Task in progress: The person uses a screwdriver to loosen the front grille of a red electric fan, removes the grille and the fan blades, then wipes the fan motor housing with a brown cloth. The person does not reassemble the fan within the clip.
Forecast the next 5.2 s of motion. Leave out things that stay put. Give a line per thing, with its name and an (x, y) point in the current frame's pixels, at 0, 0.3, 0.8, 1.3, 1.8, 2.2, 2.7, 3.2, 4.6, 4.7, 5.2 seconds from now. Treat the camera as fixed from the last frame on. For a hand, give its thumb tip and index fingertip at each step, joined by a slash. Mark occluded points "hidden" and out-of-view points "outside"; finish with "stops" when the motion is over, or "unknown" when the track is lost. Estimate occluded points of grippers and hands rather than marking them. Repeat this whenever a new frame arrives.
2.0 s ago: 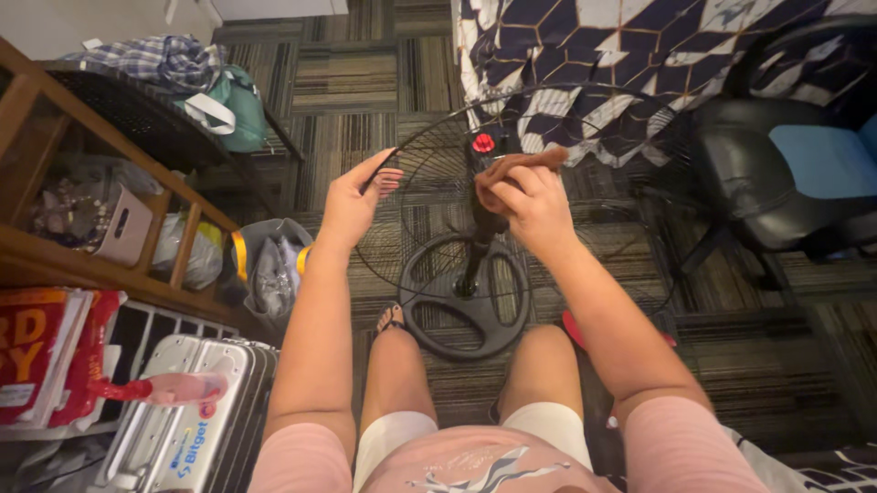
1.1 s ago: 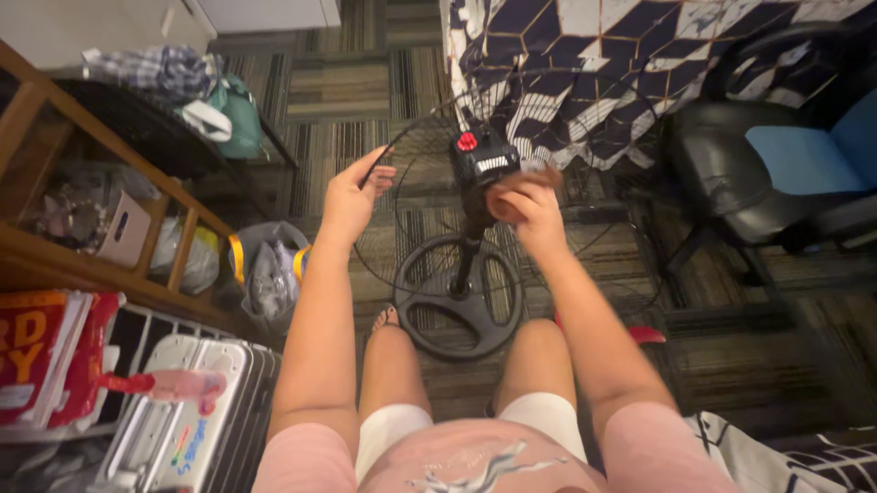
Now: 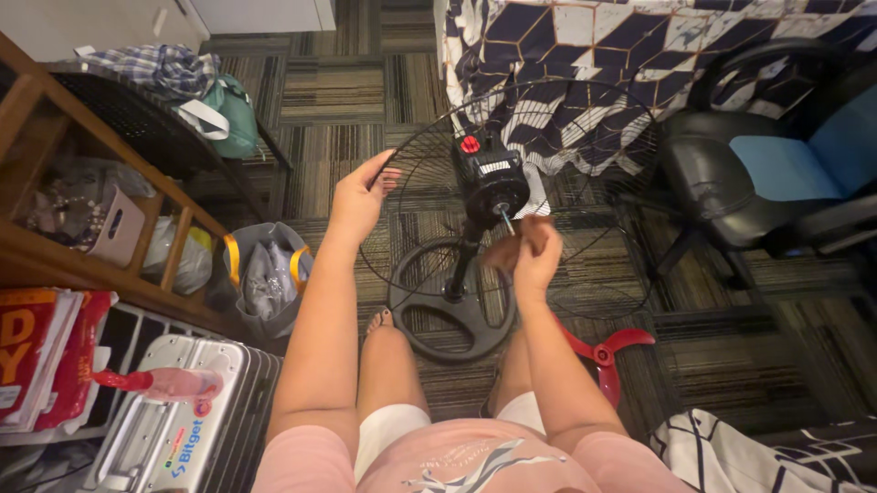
brown cloth: (510, 248) (457, 256) (524, 149) (471, 152) (450, 161) (538, 133) (549, 162) (546, 138) (459, 237) (466, 240) (509, 247)
black wire fan grille: (510, 201) (507, 198) (509, 193) stops
left hand: (384, 177)/(392, 151) (383, 179)/(387, 151) (375, 206)/(379, 190) (370, 202)/(381, 194) stops
right hand: (519, 237)/(530, 226) (462, 242)/(471, 226) (498, 176)/(483, 148) (451, 190)/(442, 178) (429, 203)/(419, 191) (509, 167)/(499, 156) (534, 180)/(526, 168) (530, 168)/(526, 145) (448, 251)/(436, 238) (467, 255)/(455, 250) (502, 241)/(513, 220)

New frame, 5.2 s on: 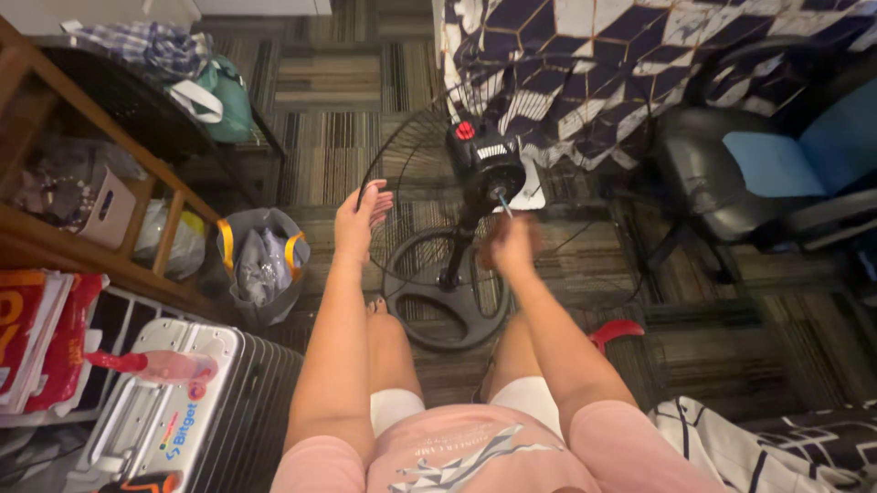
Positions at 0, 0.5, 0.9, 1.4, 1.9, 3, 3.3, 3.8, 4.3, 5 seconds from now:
brown cloth: (504, 238) (420, 203) (446, 249) (372, 272) (392, 274) stops
left hand: (372, 188)/(383, 184) (374, 188)/(384, 182) (444, 279)/(433, 249) (368, 245)/(329, 235) (375, 241)/(370, 242) stops
right hand: (498, 232)/(509, 211) (418, 227)/(403, 211) (459, 249)/(449, 231) (485, 206)/(515, 190) (487, 192)/(518, 183) (487, 194)/(517, 186) (485, 200)/(508, 181) (487, 200)/(518, 185) (485, 192)/(512, 185) (491, 192)/(512, 197)

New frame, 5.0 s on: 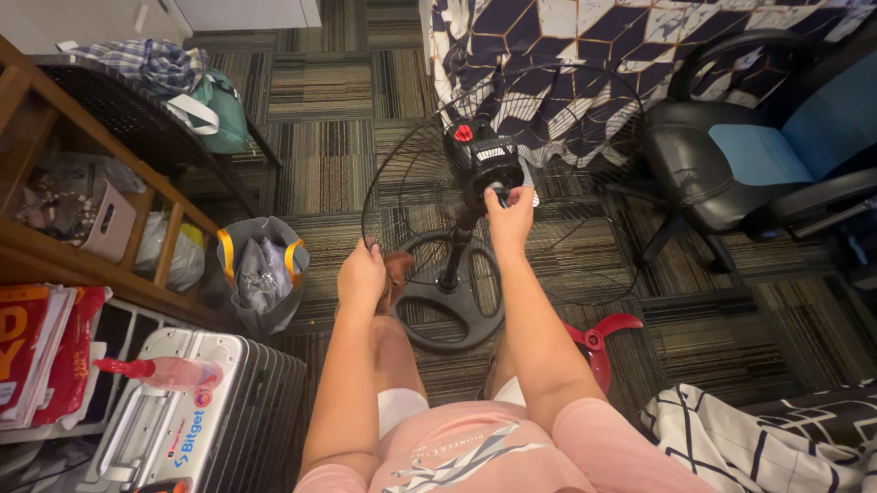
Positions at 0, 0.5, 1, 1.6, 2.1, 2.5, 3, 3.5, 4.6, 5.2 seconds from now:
brown cloth: (395, 274) (396, 277) (471, 260) (456, 295) (473, 298) (476, 292) (449, 316) (456, 324) (356, 298) (370, 280)
black plastic locking nut: (502, 196) (505, 207) (503, 212) (512, 233) (510, 245) (508, 255) (505, 267) (520, 282) (588, 212) (618, 216)
left hand: (375, 245)/(370, 244) (380, 253)/(367, 240) (466, 226)/(468, 208) (454, 278)/(461, 263) (481, 293)/(482, 280) (478, 273)/(476, 274) (459, 285)/(458, 289) (465, 294)/(467, 298) (371, 259)/(333, 244) (376, 244)/(383, 229)
right hand: (489, 191)/(509, 195) (522, 205)/(520, 200) (516, 205)/(508, 199) (514, 217)/(510, 199) (495, 279)/(496, 270) (489, 273)/(489, 272) (497, 272)/(486, 260) (499, 284)/(503, 288) (574, 214)/(590, 209) (601, 211)/(634, 208)

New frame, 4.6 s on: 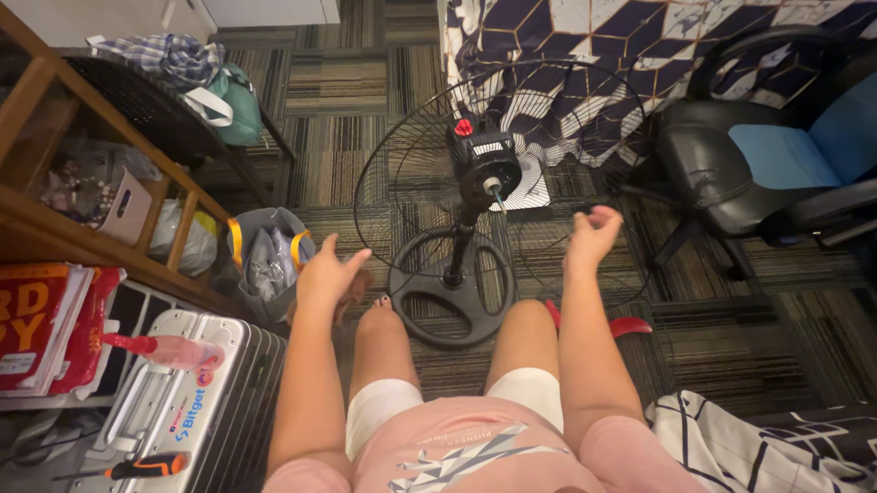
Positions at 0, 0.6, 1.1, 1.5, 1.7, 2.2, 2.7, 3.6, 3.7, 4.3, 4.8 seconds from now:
brown cloth: (352, 289) (368, 273) (369, 277) (369, 265) (369, 266) (363, 268) (388, 305) (463, 304) (463, 305) (477, 224) (484, 211)
black plastic locking nut: (588, 212) (619, 218) (598, 206) (600, 207) (599, 210) (602, 209) (512, 212) (489, 265) (486, 272) (522, 183) (521, 184)
translucent grey tape strip: hidden hidden hidden hidden hidden hidden hidden (468, 272) (472, 258) (490, 184) (491, 178)
left hand: (367, 251)/(333, 235) (376, 238)/(383, 223) (375, 239)/(375, 223) (373, 230)/(370, 215) (373, 232)/(370, 217) (369, 233)/(356, 220) (392, 266)/(391, 264) (468, 279)/(468, 276) (470, 278)/(468, 275) (474, 192)/(473, 192) (473, 194)/(482, 182)
right hand: (573, 214)/(589, 209) (601, 212)/(636, 210) (583, 207)/(600, 197) (586, 202)/(600, 201) (586, 203)/(600, 202) (591, 209)/(612, 200) (504, 215)/(501, 182) (476, 270)/(470, 263) (469, 281)/(471, 270) (503, 182)/(507, 178) (505, 174)/(512, 174)

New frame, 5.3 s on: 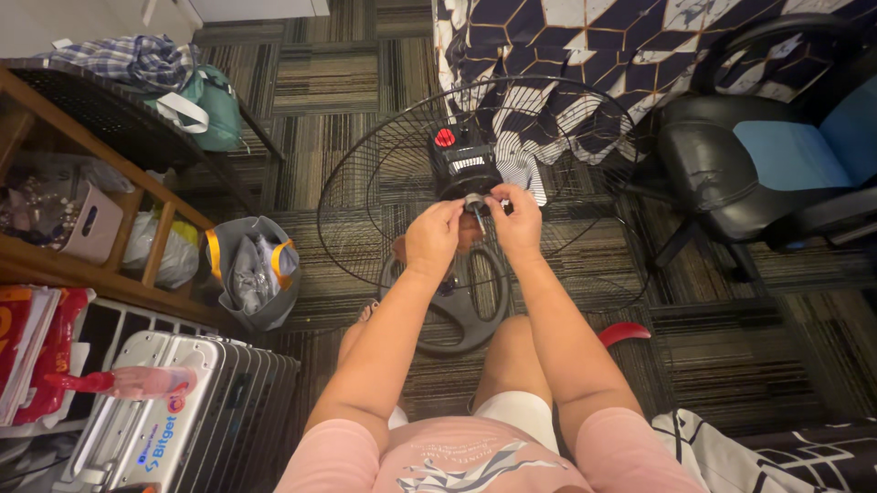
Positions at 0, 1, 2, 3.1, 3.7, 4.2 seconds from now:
brown cloth: (466, 236) (463, 231) (474, 243) (471, 260) stops
black plastic locking nut: (506, 207) hidden (495, 222) hidden hidden hidden
left hand: (458, 210)/(461, 200) (458, 216)/(464, 205) (463, 224)/(462, 210) (461, 210)/(478, 216) stops
right hand: (489, 199)/(496, 191) (494, 200)/(491, 198) (485, 217)/(485, 207) stops

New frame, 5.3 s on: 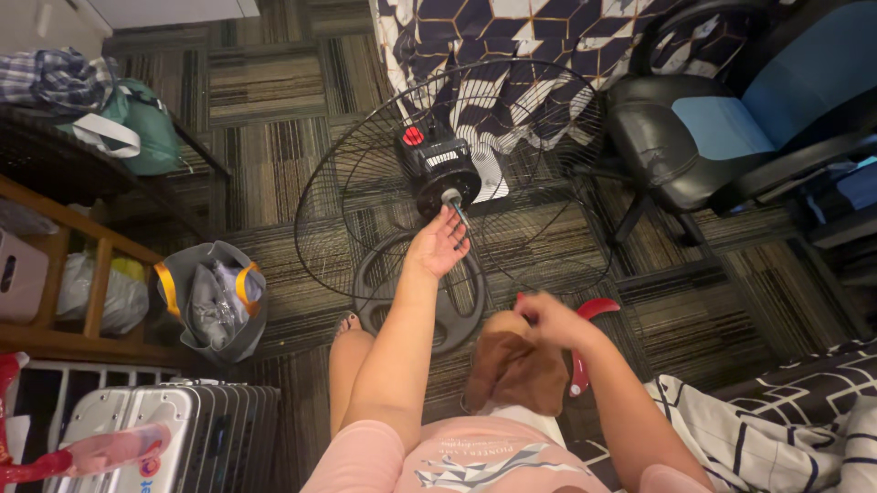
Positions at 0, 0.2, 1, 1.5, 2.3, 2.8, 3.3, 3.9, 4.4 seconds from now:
brown cloth: (518, 373) (473, 368) stops
black plastic locking nut: (526, 307) (512, 269) (458, 211) (459, 209) (451, 200) stops
right hand: (526, 333)/(518, 313) (503, 288)/(503, 260) (446, 222)/(464, 187) (453, 226)/(466, 195) (450, 219)/(463, 189) (446, 217)/(457, 188) (443, 210)/(464, 185) (442, 198)/(472, 187) (435, 206)/(471, 184)

